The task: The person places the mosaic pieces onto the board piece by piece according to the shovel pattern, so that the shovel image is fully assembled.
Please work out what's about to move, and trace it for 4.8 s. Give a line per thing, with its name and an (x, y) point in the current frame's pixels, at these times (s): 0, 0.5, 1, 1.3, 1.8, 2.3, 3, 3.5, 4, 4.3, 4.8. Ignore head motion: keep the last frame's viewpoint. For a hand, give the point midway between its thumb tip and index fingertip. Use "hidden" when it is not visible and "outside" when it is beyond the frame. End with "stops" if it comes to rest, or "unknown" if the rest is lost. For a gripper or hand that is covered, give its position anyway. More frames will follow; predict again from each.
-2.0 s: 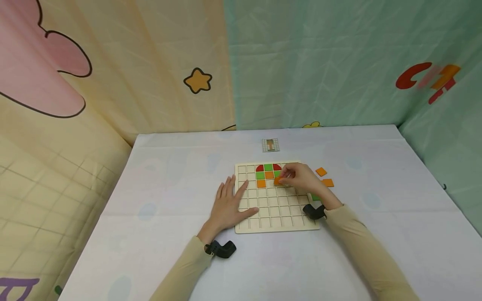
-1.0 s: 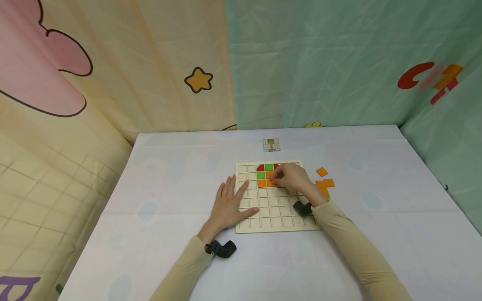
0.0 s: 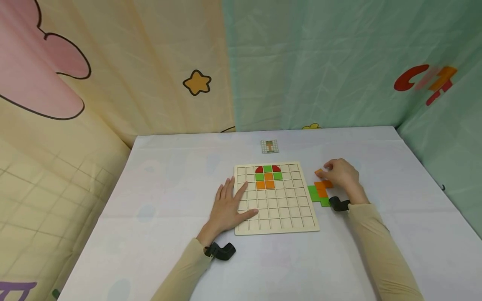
orange square tile: (319, 173) (318, 173) (291, 180) (283, 183) (279, 183) stops
orange square tile: (319, 185) (319, 185) (319, 185) (319, 185) (319, 185) (319, 185) (319, 185) (319, 185) (319, 184) (307, 184) (278, 189)
right hand: (322, 172) (318, 173) (292, 178) (283, 182) (279, 182) (278, 185) (318, 181) (320, 187) (320, 185) (306, 182) (278, 188)

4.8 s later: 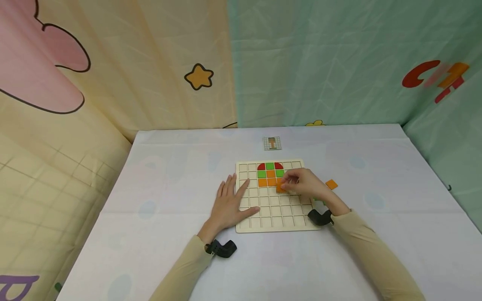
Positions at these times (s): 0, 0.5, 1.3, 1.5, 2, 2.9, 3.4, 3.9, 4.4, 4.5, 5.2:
orange square tile: (331, 184) (331, 184) (333, 185) (333, 185) (334, 186) (289, 197) (275, 199) stops
right hand: (280, 187) (273, 190) (300, 185) (318, 183) (334, 187) (290, 200) (274, 201) (275, 201) (297, 196) (307, 193) (326, 196)

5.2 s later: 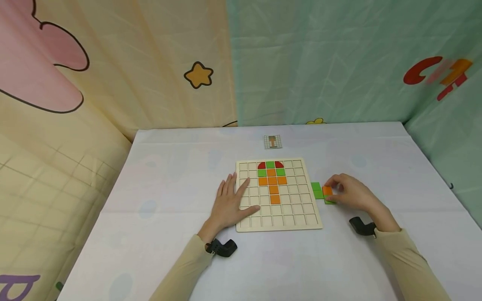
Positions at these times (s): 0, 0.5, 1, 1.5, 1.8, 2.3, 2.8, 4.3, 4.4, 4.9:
orange square tile: (328, 191) (319, 190) (281, 209) (276, 209) stops
green square tile: (330, 201) (330, 201) (330, 201) (330, 201) (330, 201) (330, 201) (329, 199) (292, 215) (284, 217) (266, 218)
right hand: (327, 195) (319, 192) (282, 209) (278, 209) (277, 211) (283, 215) (321, 203) (296, 218) (288, 221) (268, 220)

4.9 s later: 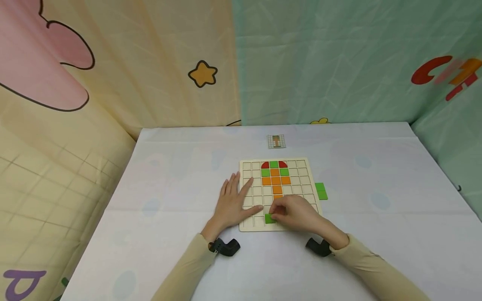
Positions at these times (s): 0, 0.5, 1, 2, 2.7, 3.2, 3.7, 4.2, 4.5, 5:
green square tile: (320, 186) (320, 186) (320, 186) (323, 190) (289, 213) (281, 220) stops
right hand: (271, 220) (272, 222) (288, 211) (323, 192) (292, 213) (283, 220) (283, 223) (294, 214) (320, 197) (329, 204)

